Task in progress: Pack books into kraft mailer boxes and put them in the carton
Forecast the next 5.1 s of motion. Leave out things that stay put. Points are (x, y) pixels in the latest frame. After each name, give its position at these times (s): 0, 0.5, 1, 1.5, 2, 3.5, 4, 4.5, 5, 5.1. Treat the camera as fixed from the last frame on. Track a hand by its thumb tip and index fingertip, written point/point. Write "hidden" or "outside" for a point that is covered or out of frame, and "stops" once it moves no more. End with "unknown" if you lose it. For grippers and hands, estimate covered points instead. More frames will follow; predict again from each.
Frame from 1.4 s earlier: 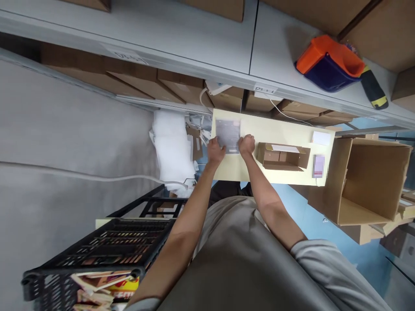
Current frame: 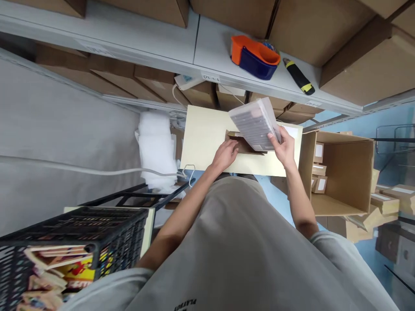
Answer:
plastic-wrapped gray book: (255, 124) (252, 139) (251, 139) (239, 146) (240, 150) (246, 145) hidden hidden hidden hidden
kraft mailer box with white label: (247, 145) (245, 148) (245, 149) (243, 146) (244, 147) (247, 145) (246, 145) (245, 145) (242, 146) (237, 146)
left hand: (236, 148)/(240, 144) (237, 153)/(240, 149) (239, 155)/(240, 153) (234, 157)/(240, 154) (234, 160)/(240, 158) (240, 157)/(240, 150) (234, 147)/(236, 142) (229, 143)/(228, 141) (229, 138)/(229, 134) (232, 124)/(232, 118)
right hand: (268, 134)/(266, 124) (264, 140)/(258, 135) (262, 138)/(255, 135) (249, 146)/(241, 143) (249, 152)/(241, 148) (256, 149)/(253, 146) (262, 146)/(262, 140) (262, 145)/(260, 144) (261, 141)/(259, 140) (263, 125)/(262, 120)

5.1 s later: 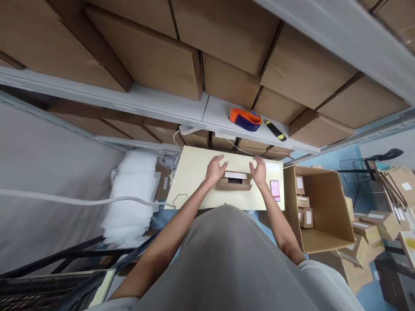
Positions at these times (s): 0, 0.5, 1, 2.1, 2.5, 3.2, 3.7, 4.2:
orange and blue tape dispenser: (246, 119) (245, 117) (234, 160) (244, 180) (247, 180) (248, 181) (244, 178) (244, 178)
left hand: (226, 161)/(226, 156) (229, 140)/(232, 139) (227, 175)/(225, 170) (236, 176)/(232, 174) (238, 177)/(233, 179) (214, 179)/(212, 180) (213, 177)/(211, 178) (222, 179)/(215, 170)
right hand: (252, 161)/(251, 158) (246, 126)/(249, 118) (228, 170)/(232, 165) (244, 191)/(244, 180) (245, 194)/(246, 181) (251, 186)/(253, 185) (245, 184)/(247, 182) (244, 184)/(247, 183)

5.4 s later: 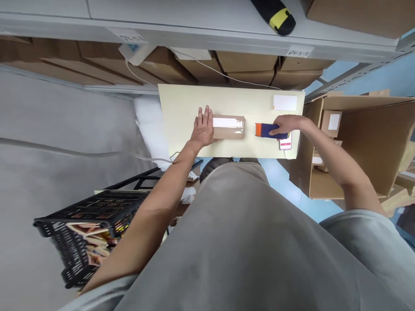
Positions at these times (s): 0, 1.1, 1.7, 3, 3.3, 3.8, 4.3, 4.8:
kraft mailer box with white label: (226, 128) (206, 133) (206, 135) (225, 126) (225, 123) (219, 117) (221, 128) (206, 121)
orange and blue tape dispenser: (271, 130) (246, 99) outside outside stops
left hand: (225, 140)/(211, 109) (238, 128)/(227, 91) (209, 80)/(185, 28) (206, 121)/(205, 118) (221, 124)/(204, 114) (194, 119)/(196, 113) (196, 141)/(199, 134) (173, 112)/(176, 106)
right hand: (268, 136)/(277, 137) (247, 109)/(256, 104) outside (239, 125)/(249, 120) (230, 122)/(247, 117) (234, 122)/(239, 121) (226, 146)/(229, 144) (200, 74)/(210, 41)

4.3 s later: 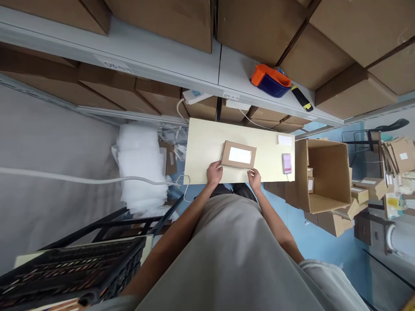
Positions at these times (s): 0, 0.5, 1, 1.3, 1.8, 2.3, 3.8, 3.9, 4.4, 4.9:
kraft mailer box with white label: (239, 155) (239, 149) (235, 146) stops
orange and blue tape dispenser: (271, 81) (271, 81) (267, 81) (258, 160) (266, 169) (270, 173) (265, 163) (265, 162) (263, 162) (266, 165)
left hand: (220, 167)/(222, 160) (226, 141)/(229, 136) (242, 152)/(242, 149) (253, 176)/(253, 175) (266, 179)/(264, 179) (269, 174)/(264, 171) (235, 160)/(236, 161) (235, 160)/(235, 160) (232, 157)/(224, 157) (247, 149)/(235, 147)
right hand: (248, 169)/(249, 169) (265, 120)/(273, 107) (266, 94)/(268, 85) (260, 169)/(255, 163) (265, 178)/(260, 174) (269, 181)/(268, 175) (267, 169)/(269, 165) (266, 168)/(268, 165) (264, 167)/(266, 164) (265, 171)/(266, 168)

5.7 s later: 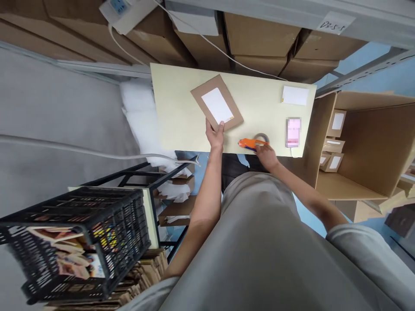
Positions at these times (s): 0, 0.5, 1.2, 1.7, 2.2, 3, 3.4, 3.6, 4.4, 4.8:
kraft mailer box with white label: (217, 105) (220, 105) (221, 119) (214, 119) (213, 118) (216, 121) (217, 120) (217, 122) stops
orange and blue tape dispenser: (255, 143) (247, 141) (236, 139) (228, 144) (265, 142) (247, 144) (267, 130) (261, 126) (256, 132) (249, 143)
left hand: (222, 118)/(209, 110) (224, 119)/(212, 109) (214, 127)/(207, 105) (237, 123)/(222, 104) (236, 126)/(222, 104) (236, 143)/(238, 130) (239, 142)/(238, 132) (237, 140)/(238, 134) (230, 144)/(235, 143) (228, 145)/(235, 142)

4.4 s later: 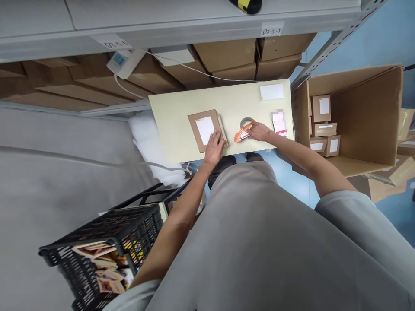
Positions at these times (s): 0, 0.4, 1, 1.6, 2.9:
kraft mailer box with white label: (207, 130) (208, 131) (198, 125) (197, 125) (193, 122)
orange and blue tape dispenser: (245, 130) (240, 141) (234, 132) (226, 121) hidden
left hand: (223, 146)/(227, 144) (222, 147)/(227, 143) (209, 143)/(216, 140) (204, 143)/(214, 141) (205, 135)/(205, 128)
right hand: (250, 136)/(247, 131) (240, 147)/(244, 146) unknown

